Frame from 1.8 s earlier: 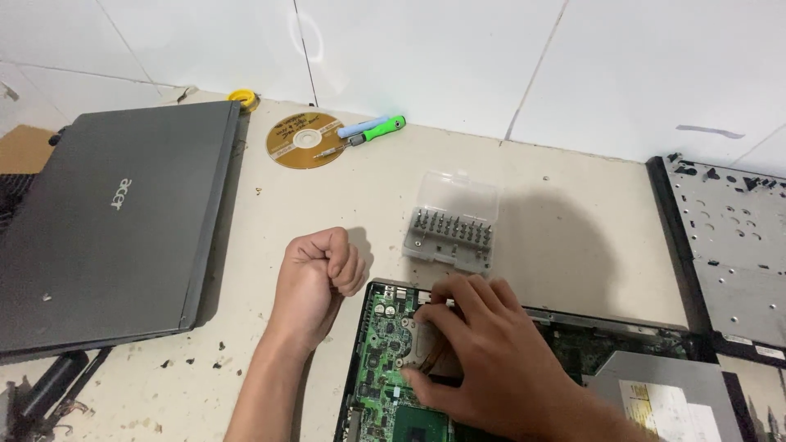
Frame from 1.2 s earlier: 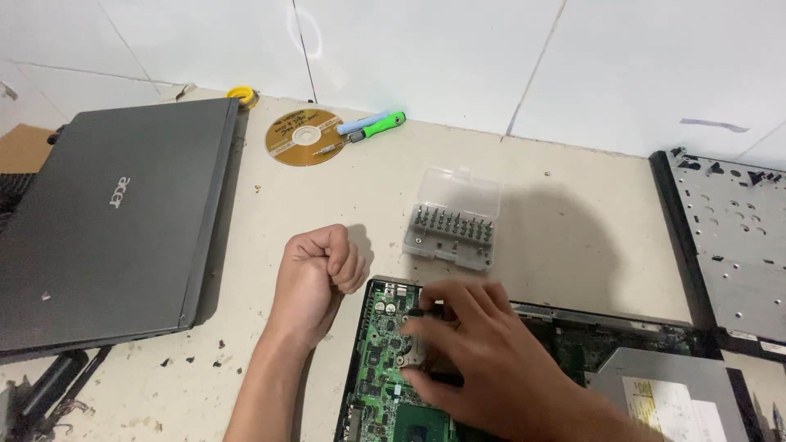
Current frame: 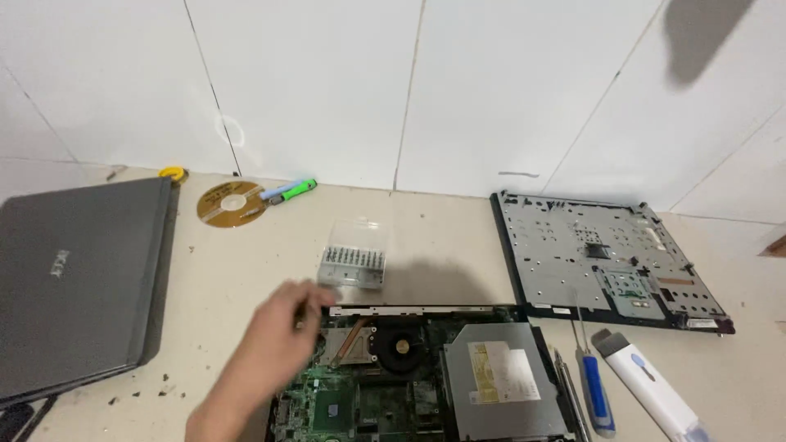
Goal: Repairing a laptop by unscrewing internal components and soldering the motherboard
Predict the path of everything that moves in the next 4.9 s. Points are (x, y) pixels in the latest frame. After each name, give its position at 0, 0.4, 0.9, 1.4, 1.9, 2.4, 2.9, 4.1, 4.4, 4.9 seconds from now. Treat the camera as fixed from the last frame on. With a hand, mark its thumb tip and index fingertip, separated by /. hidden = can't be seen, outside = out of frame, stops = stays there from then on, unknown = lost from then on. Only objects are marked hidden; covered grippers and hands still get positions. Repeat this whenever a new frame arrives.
blue-handled screwdriver: (591, 368) (568, 354) (509, 309) (355, 277) (353, 278) (362, 276) (305, 293) (298, 307) (312, 302) (314, 315)
left hand: (316, 314)/(334, 303) (308, 377)/(304, 355) (312, 366)/(314, 365) (310, 374)/(307, 366) (312, 370)/(308, 366) (313, 370)/(309, 368) (314, 367)/(307, 368) (309, 345)/(317, 318) (315, 331)/(327, 313) (327, 336)/(326, 329)
right hand: (719, 421)/(715, 403) (583, 401)/(585, 380) (528, 270)/(516, 270) (375, 235)/(356, 274) (371, 237)/(355, 273) (379, 234)/(369, 272) (294, 261)/(302, 303) (281, 255)/(280, 266) (306, 241)/(295, 267) (312, 261)/(299, 291)

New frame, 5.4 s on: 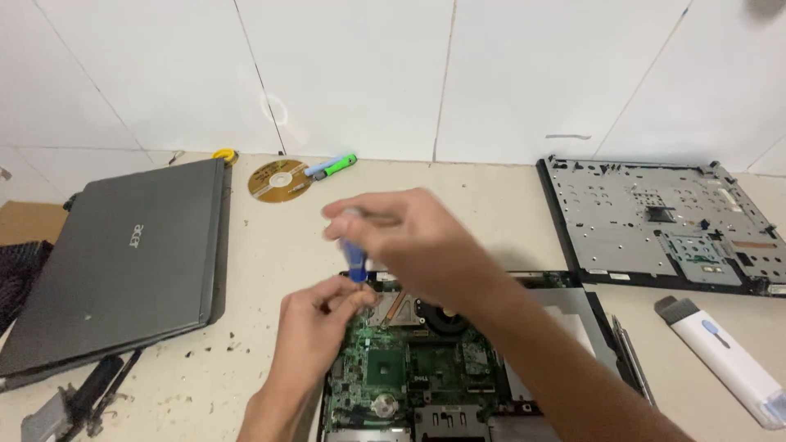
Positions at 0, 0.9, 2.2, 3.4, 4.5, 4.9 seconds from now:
blue-handled screwdriver: (357, 268) (361, 258) (348, 263) (356, 253) (359, 256) (369, 251)
left hand: (371, 298)/(375, 297) (363, 307)/(369, 300) (360, 308)/(374, 302) (363, 304)/(368, 292) stops
right hand: (335, 227)/(323, 223) (343, 208)/(333, 222) (322, 218)/(320, 231) (327, 209)/(324, 201) (320, 219)/(323, 220) (368, 191)/(348, 215)

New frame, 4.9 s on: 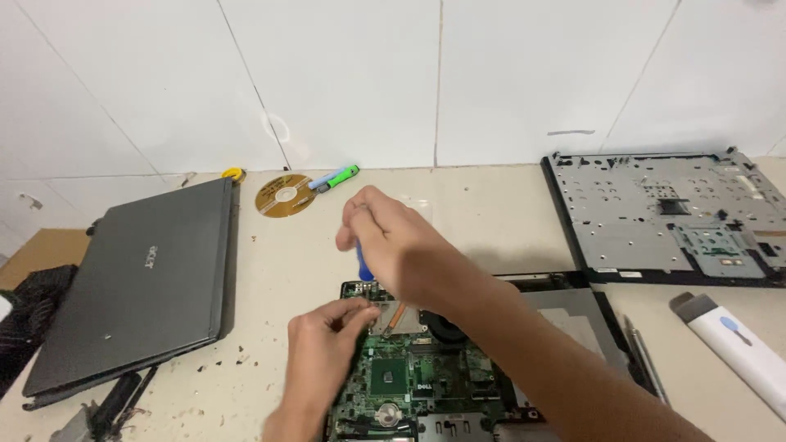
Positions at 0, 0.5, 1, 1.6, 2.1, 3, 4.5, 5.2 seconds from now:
blue-handled screwdriver: (366, 270) (344, 283) (381, 269) (398, 259) (378, 271) hidden (346, 265) (339, 275)
left hand: (375, 317)/(370, 306) (362, 319)/(368, 328) (374, 340)/(370, 332) (365, 342)/(359, 323) (373, 342)/(370, 339) (373, 339)/(371, 334) (366, 311)/(383, 316) (360, 314)/(378, 309)
right hand: (361, 212)/(344, 236) (325, 234)/(302, 244) (379, 206)/(361, 223) (404, 185)/(389, 185) (397, 196)/(393, 236) (367, 220)/(379, 244) (325, 213)/(332, 238) (337, 231)/(320, 258)

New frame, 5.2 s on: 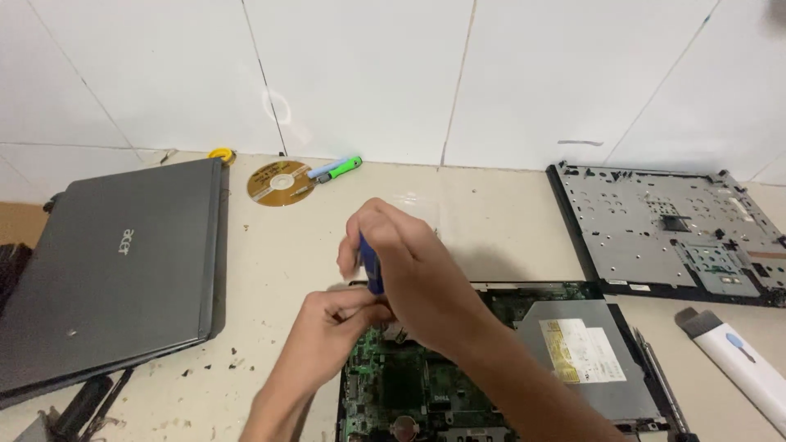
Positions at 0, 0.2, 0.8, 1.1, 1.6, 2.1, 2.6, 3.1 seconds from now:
blue-handled screwdriver: (375, 277) (374, 280) (404, 282) (415, 281) (408, 273) (427, 252) (425, 321) (424, 319)
left hand: (375, 319)/(395, 314) (380, 319)/(399, 317) (393, 315)/(390, 305) (389, 316)/(387, 309) (392, 309)/(387, 303) (334, 302)/(346, 283) (325, 295)/(340, 289) (319, 290)/(334, 280)
right hand: (375, 228)/(351, 257) (357, 199)/(355, 255) (403, 224)/(381, 257) (386, 229)/(381, 254) (402, 215)/(385, 238) (429, 216)/(414, 240) (383, 351)/(402, 341) (396, 340)/(398, 332)

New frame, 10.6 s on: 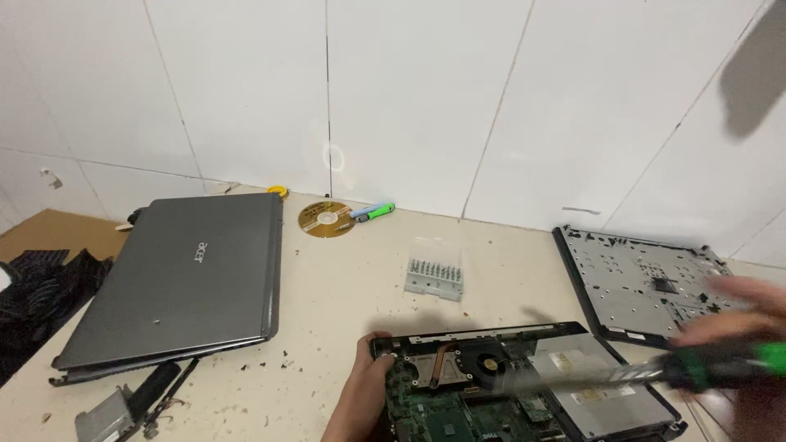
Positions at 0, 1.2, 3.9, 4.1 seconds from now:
green-handled soldering iron: hidden (501, 344) (492, 429) (512, 413)
open laptop base with green motherboard: (506, 395) (529, 399) (516, 396) (518, 395)
left hand: (386, 359)/(393, 337) (383, 352)/(411, 347) (374, 344)/(388, 341) (395, 350)/(403, 325)

